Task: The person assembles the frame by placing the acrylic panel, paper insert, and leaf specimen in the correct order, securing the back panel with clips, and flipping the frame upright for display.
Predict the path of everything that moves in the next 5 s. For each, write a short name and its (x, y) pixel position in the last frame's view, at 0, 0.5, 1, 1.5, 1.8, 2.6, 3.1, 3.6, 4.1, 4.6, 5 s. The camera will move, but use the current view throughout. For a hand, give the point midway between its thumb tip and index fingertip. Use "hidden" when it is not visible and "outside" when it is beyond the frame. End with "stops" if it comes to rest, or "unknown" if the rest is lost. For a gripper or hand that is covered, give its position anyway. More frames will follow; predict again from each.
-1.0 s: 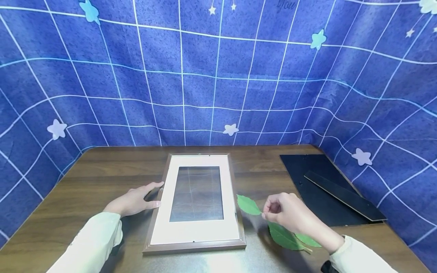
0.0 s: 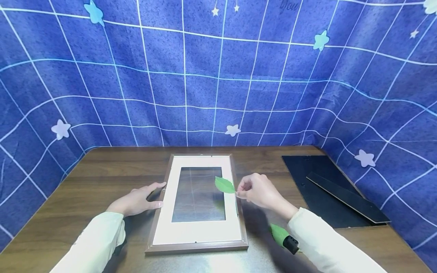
small dark green leaf: (225, 185) (216, 181) (208, 178) (202, 177) (197, 177) stops
right hand: (234, 194) (225, 189) (217, 186) (210, 183) (203, 183) (202, 182) (203, 182) (204, 182) (202, 179) (211, 173) (218, 175)

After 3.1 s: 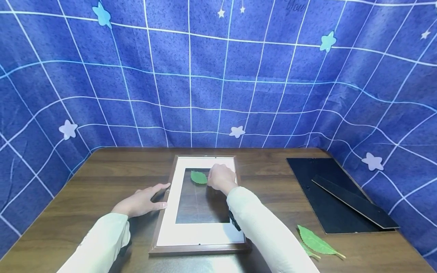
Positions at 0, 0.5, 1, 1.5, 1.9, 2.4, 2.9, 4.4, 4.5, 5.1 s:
right hand: (207, 184) (208, 183) (207, 180) (215, 174) (222, 176) (234, 180) (246, 187) (292, 219) (294, 222) (304, 238)

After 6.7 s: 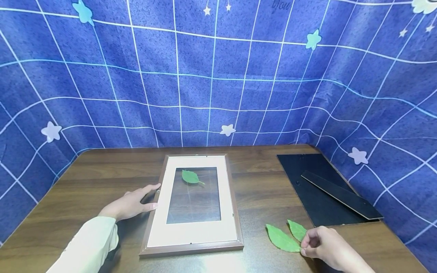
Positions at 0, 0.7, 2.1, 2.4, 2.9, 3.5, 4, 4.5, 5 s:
broad light green leaf: (282, 239) (274, 222) (236, 193) (229, 190) (217, 187) (203, 186) (192, 188) (186, 190) (185, 192)
right hand: (298, 251) (287, 237) (247, 205) (240, 202) (229, 198) (215, 196) (203, 198) (195, 199) (193, 200)

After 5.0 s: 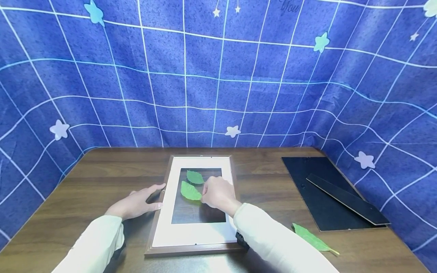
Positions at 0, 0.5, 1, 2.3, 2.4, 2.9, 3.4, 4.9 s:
right hand: (199, 201) (198, 202) (197, 200) (227, 192) (230, 192) (248, 197) (267, 201) (323, 231)

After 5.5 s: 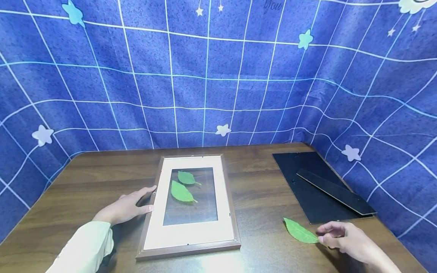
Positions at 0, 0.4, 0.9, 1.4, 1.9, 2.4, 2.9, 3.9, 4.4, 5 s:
long light green leaf: (300, 232) (300, 232) (299, 230) (298, 221) (286, 208) (269, 200) (253, 196) (222, 192) (212, 194) (206, 195)
right hand: (314, 235) (315, 239) (314, 243) (310, 236) (296, 222) (282, 212) (267, 206) (236, 201) (226, 201) (218, 202)

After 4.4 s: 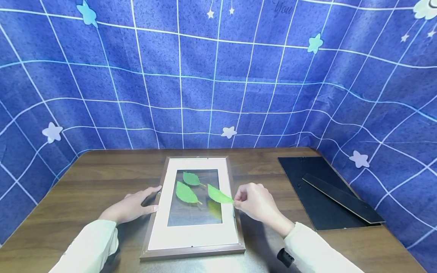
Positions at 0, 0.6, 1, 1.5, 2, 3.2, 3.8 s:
long light green leaf: (218, 196) (212, 197) (210, 200) stops
right hand: (232, 204) (224, 204) (220, 207) (216, 210) (213, 211) (229, 195) (262, 185)

